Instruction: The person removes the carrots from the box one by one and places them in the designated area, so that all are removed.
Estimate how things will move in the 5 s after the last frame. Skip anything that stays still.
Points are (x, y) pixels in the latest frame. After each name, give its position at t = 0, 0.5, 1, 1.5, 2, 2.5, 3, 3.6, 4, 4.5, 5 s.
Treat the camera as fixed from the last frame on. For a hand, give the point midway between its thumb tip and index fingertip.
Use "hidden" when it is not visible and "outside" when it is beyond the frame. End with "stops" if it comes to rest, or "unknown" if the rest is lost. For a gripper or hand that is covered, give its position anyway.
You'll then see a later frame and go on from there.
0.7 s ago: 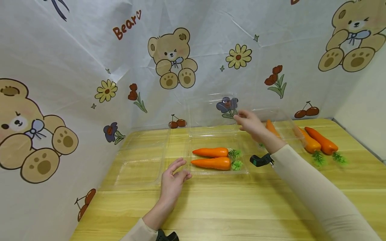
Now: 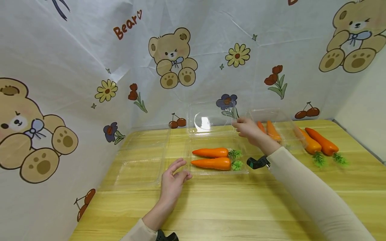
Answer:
orange toy carrot: (213, 153) (213, 153) (213, 153) (213, 153) (213, 153) (213, 153) (213, 153) (213, 154) (213, 154) (212, 150) (214, 145)
right hand: (237, 122) (238, 121) (235, 121) (225, 131) (219, 141) (217, 147) (217, 151) (218, 153) (218, 154) (216, 151) (217, 144)

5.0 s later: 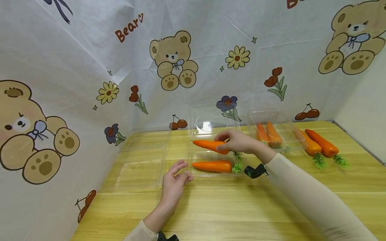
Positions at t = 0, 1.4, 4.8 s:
orange toy carrot: (214, 146) (242, 139) (334, 142)
right hand: (218, 146) (249, 138) (346, 142)

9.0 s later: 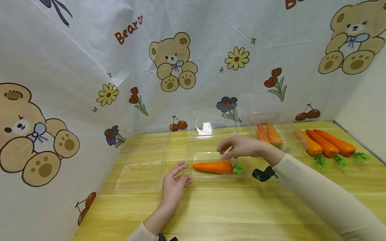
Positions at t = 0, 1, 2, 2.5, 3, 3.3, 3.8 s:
orange toy carrot: (216, 167) (215, 168) (215, 164) (218, 162) (223, 158) (228, 155) (243, 147)
right hand: (222, 156) (221, 167) (221, 165) (224, 161) (229, 157) (234, 154) (251, 147)

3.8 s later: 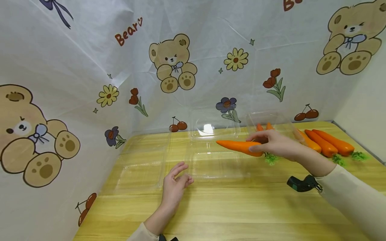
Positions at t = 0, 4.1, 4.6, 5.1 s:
orange toy carrot: (242, 147) hidden (349, 142) (349, 142)

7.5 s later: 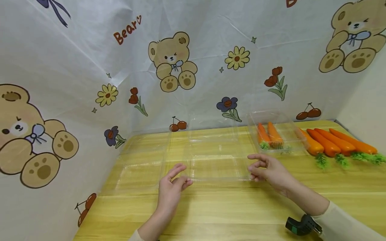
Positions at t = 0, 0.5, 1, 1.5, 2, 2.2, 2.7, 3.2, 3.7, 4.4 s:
clear plastic clamshell box: (217, 159) (209, 159) (205, 157) (199, 159) (194, 160) (193, 160) stops
left hand: (189, 173) (183, 173) (177, 172) (169, 173) (164, 174) (162, 174) (161, 173) (163, 169) (188, 175) (223, 179)
right hand: (252, 162) (247, 163) (241, 162) (233, 162) (229, 163) (228, 163) (226, 164) (232, 164) (254, 161) (272, 155)

